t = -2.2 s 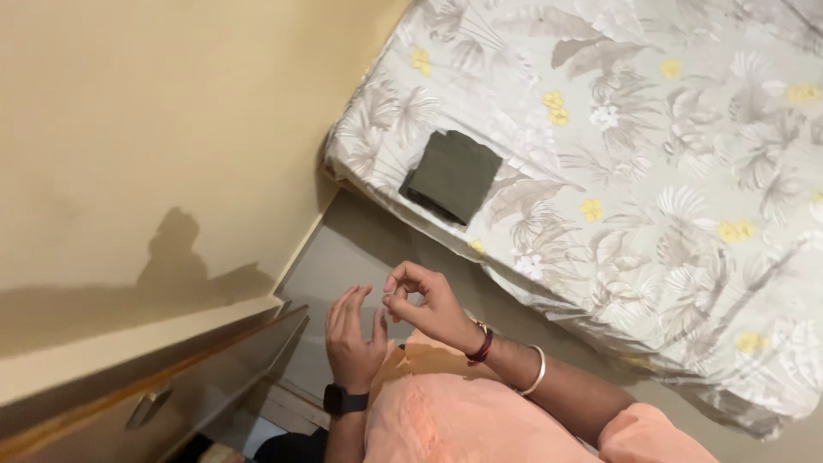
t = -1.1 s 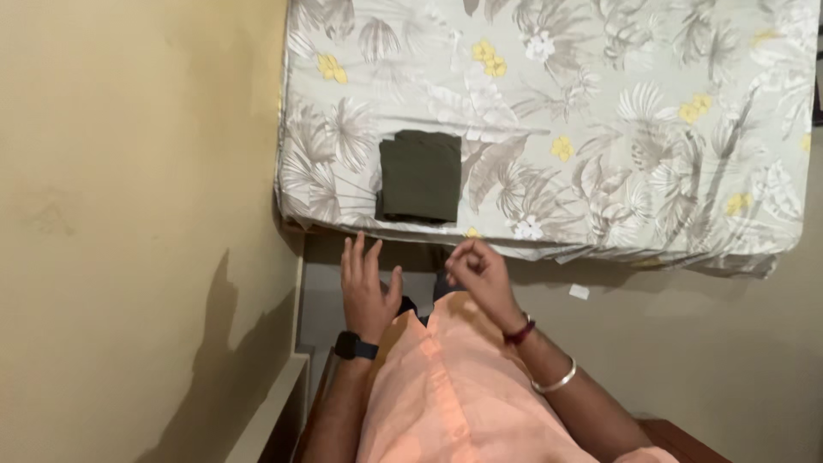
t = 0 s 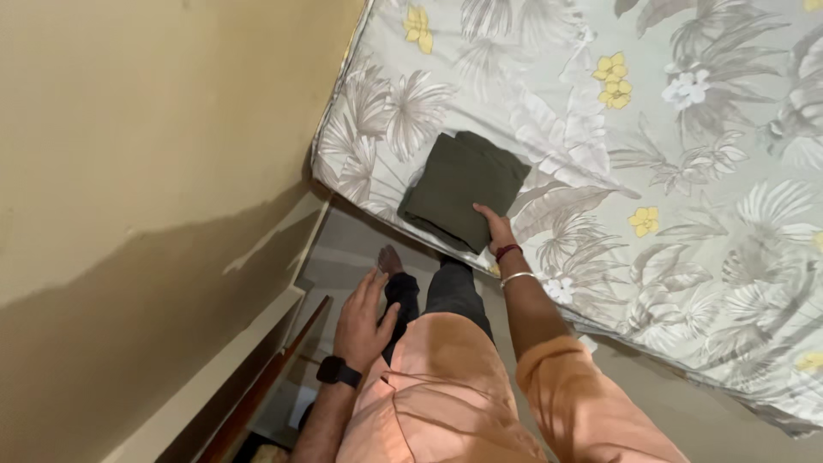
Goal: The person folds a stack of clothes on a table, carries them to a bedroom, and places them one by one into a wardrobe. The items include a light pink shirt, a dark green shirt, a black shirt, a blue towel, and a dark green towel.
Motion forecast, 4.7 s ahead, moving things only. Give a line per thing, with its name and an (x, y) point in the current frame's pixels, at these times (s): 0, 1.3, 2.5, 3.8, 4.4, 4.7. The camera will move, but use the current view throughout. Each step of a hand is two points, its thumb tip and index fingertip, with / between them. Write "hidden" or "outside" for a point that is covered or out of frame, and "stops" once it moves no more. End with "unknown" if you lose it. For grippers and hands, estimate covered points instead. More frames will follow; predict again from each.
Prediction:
folded dark green garment: (464, 190) (334, 316) (308, 370) outside outside outside
left hand: (395, 304)/(383, 273) (337, 321)/(327, 295) (318, 375)/(290, 336) outside outside outside
right hand: (477, 205)/(477, 208) (357, 345)/(368, 318) (346, 319)/(329, 265) outside outside outside

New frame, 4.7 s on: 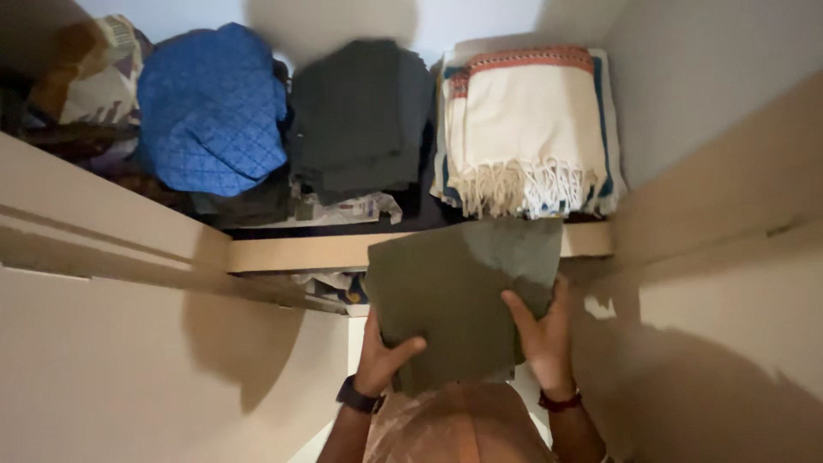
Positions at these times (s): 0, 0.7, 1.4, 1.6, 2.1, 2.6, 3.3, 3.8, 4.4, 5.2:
folded dark green garment: (460, 302) (366, 135) (359, 100) (361, 101) stops
left hand: (423, 340)/(402, 293) (329, 154)/(291, 112) (358, 119)/(330, 79) (355, 131)/(330, 92) (359, 121)/(339, 82) (232, 98)/(187, 64) (234, 118)/(185, 84) (226, 123)/(197, 93) (338, 101)/(324, 63) (365, 121)/(357, 84)
right hand: (508, 294)/(533, 269) (402, 147)/(435, 98) (359, 122)/(359, 84) (364, 119)/(359, 86) (366, 113)/(359, 86) (297, 96)/(297, 69) (216, 102)/(197, 90) (213, 103)/(200, 88) (356, 118)/(367, 76) (371, 126)/(366, 90)

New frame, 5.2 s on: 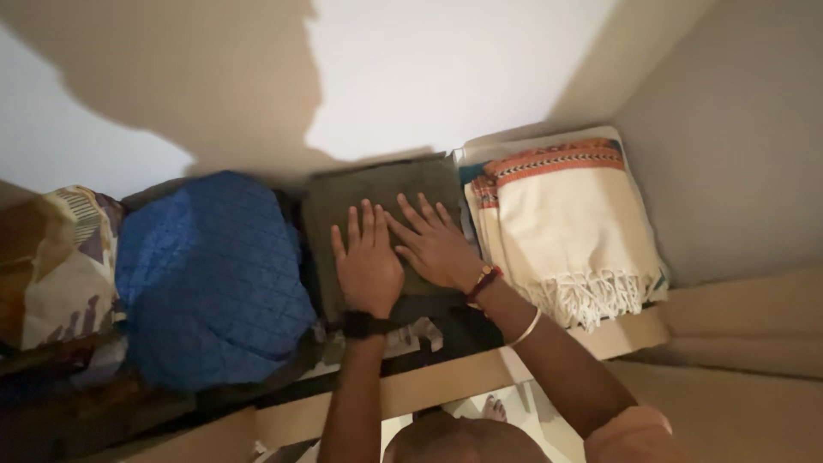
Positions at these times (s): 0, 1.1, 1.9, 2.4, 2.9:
left hand: (389, 245)/(375, 208) (541, 230)/(541, 192) (556, 374)/(562, 356) (602, 441)/(616, 434) outside
right hand: (397, 249)/(385, 211) (549, 228)/(553, 190) (606, 306)/(594, 303) outside/(623, 461) outside

